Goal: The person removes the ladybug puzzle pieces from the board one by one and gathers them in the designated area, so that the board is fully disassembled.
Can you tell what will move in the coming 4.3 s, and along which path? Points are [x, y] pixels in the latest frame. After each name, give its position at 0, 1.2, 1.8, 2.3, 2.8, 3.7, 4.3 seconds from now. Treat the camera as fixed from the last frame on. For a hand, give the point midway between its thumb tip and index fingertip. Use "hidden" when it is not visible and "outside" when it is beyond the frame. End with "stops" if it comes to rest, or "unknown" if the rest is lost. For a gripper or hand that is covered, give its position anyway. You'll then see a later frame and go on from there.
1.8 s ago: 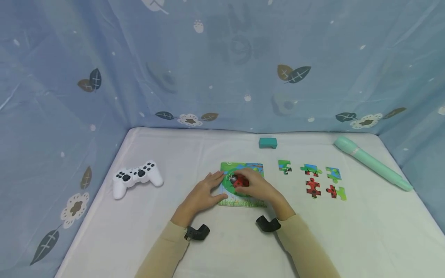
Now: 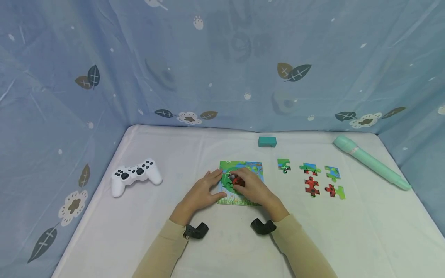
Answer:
green puzzle piece with ladybug head: [228, 181] [285, 182] stops
right hand: [232, 180] [292, 183] [292, 183] [285, 183] [264, 191] [256, 194] [256, 193]

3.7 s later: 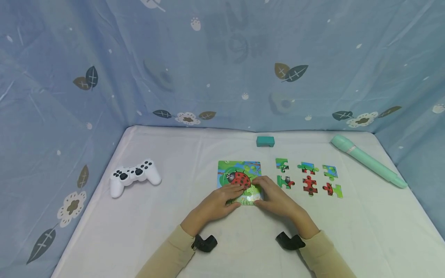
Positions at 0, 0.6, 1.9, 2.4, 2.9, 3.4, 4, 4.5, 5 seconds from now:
lime green and white corner puzzle piece: [254, 196] [254, 196] [332, 200] [339, 209] stops
right hand: [254, 193] [254, 193] [335, 199] [342, 209] [340, 209] [340, 204] [286, 195] [247, 195] [245, 196]

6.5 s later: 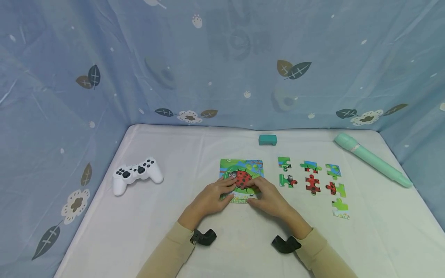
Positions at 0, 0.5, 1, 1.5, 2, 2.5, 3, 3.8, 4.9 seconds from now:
grass edge puzzle piece with ladybug legs: [242, 195] [251, 188] [278, 194] [314, 205] stops
left hand: [237, 191] [237, 191] [237, 191] [238, 192] [238, 192] [237, 192] [235, 190] [228, 190] [228, 189]
right hand: [248, 194] [256, 190] [285, 195] [319, 206] [322, 207] [319, 203] [294, 200] [237, 191] [232, 191]

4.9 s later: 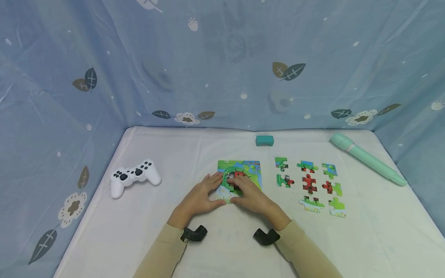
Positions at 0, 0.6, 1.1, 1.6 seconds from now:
dark green and white corner puzzle piece: [224, 195] [233, 188] [267, 193] [284, 198]
right hand: [229, 191] [236, 187] [271, 193] [288, 199]

